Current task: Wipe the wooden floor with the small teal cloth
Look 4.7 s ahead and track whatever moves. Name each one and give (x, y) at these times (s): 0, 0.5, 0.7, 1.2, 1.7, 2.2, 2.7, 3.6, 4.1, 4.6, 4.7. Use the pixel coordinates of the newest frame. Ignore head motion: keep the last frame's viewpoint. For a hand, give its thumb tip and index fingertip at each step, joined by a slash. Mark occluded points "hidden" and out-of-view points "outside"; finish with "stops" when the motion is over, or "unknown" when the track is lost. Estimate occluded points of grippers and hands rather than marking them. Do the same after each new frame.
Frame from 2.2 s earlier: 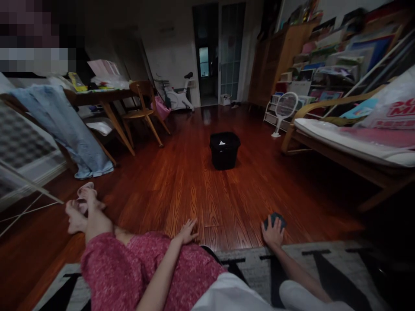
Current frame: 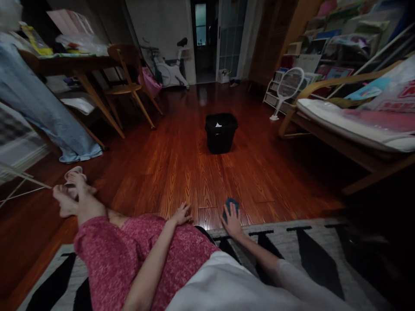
small teal cloth: (231, 207) (203, 186) (205, 198) (247, 193) (216, 184) (221, 166) (219, 157) (229, 152) (229, 159) (222, 168) (239, 169)
left hand: (192, 217)/(191, 204) (194, 217)/(190, 204) (194, 217)/(190, 205) (193, 219)/(191, 206) (195, 221)/(196, 205) (213, 220)/(206, 196) (217, 221)/(209, 193) (217, 221)/(208, 194) (217, 219)/(208, 192) stops
right hand: (221, 217)/(224, 205) (196, 195)/(198, 186) (200, 209)/(198, 198) (238, 197)/(242, 190) (211, 194)/(210, 185) (215, 173)/(217, 166) (212, 162)/(214, 157) (223, 156)/(227, 152) (221, 162)/(225, 157) (221, 176)/(219, 170) (234, 174)/(234, 168)

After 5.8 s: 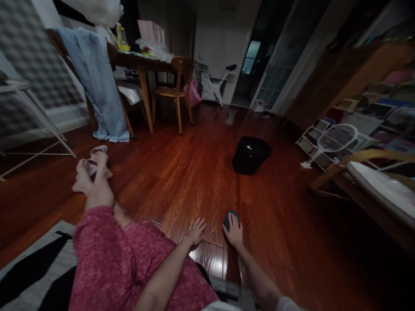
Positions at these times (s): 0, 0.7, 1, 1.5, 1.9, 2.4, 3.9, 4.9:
small teal cloth: (231, 219) (213, 226) (230, 237) (220, 217) (222, 245) (211, 215) (208, 221) (203, 214)
left hand: (203, 239)/(207, 224) (187, 231)/(191, 214) (185, 238)/(188, 220) (185, 238)/(187, 225) (186, 238)/(187, 227) (184, 238)/(185, 223) stops
right hand: (223, 224)/(228, 213) (209, 237)/(207, 224) (217, 241)/(224, 231) (210, 223)/(213, 213) (211, 254)/(215, 239) (203, 221)/(205, 211) (198, 232)/(200, 220) (194, 221)/(196, 212)

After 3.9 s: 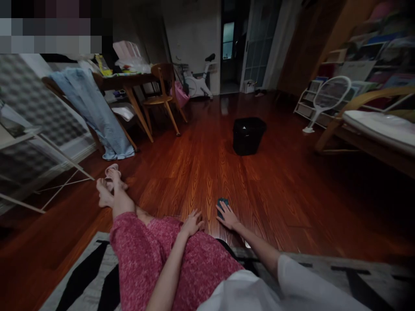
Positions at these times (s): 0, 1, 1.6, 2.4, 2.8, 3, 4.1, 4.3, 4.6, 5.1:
small teal cloth: (222, 206) (217, 201) (227, 224) (223, 228) (208, 203) (208, 204) (234, 217) (239, 225) (233, 201) (240, 225)
right hand: (215, 217)/(215, 206) (210, 208)/(210, 200) (223, 239)/(218, 226) (226, 252)/(217, 235) (204, 216)/(202, 204) (204, 217)/(201, 204) (230, 229)/(226, 216) (235, 241)/(231, 226) (227, 209)/(226, 200) (236, 240)/(233, 225)

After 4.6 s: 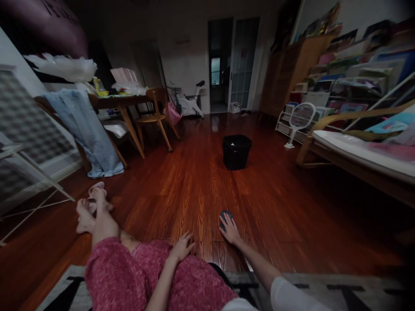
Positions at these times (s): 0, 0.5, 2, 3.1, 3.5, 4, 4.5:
small teal cloth: (226, 218) (234, 245) (227, 217) (233, 225) (235, 240) (227, 226) (233, 226)
right hand: (219, 227)/(218, 217) (230, 263)/(226, 245) (219, 224)/(220, 215) (224, 234)/(226, 223) (228, 254)/(227, 239) (220, 239)/(219, 226) (225, 236)/(226, 224)

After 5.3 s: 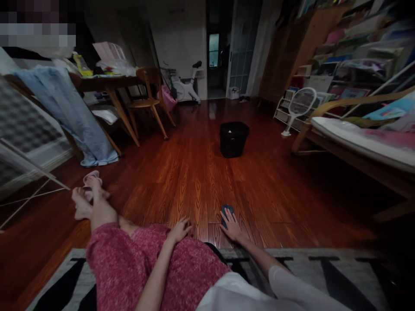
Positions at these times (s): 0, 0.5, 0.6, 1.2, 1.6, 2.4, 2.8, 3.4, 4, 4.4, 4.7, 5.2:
small teal cloth: (227, 213) (223, 214) (227, 224) (242, 206) (223, 225) (232, 227) (231, 204) (220, 209) (231, 233) (240, 202) (224, 215) (255, 213)
right hand: (219, 224)/(219, 212) (217, 227)/(216, 214) (223, 239)/(221, 224) (231, 209)/(235, 200) (220, 241)/(216, 227) (229, 241)/(225, 227) (222, 212)/(224, 202) (215, 221)/(213, 209) (230, 250)/(224, 236) (230, 205)/(234, 196) (218, 227)/(217, 214) (248, 220)/(247, 209)

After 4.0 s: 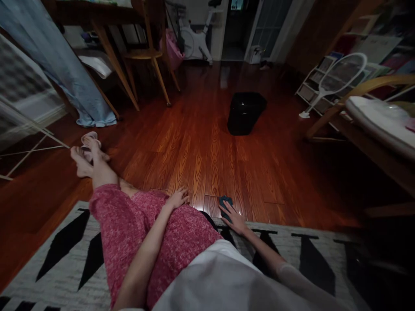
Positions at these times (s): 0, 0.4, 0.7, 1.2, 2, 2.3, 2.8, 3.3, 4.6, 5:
small teal cloth: (226, 205) (239, 179) (222, 189) (252, 191) (225, 195) (266, 196) (206, 188) (259, 196) (257, 199) (198, 194)
right hand: (222, 218)/(219, 206) (229, 181)/(234, 173) (214, 199)/(215, 188) (244, 196)/(244, 186) (222, 206)/(219, 196) (256, 196)/(261, 190) (200, 197)/(199, 187) (251, 199)/(251, 191) (246, 199)/(252, 194) (194, 205)/(191, 196)

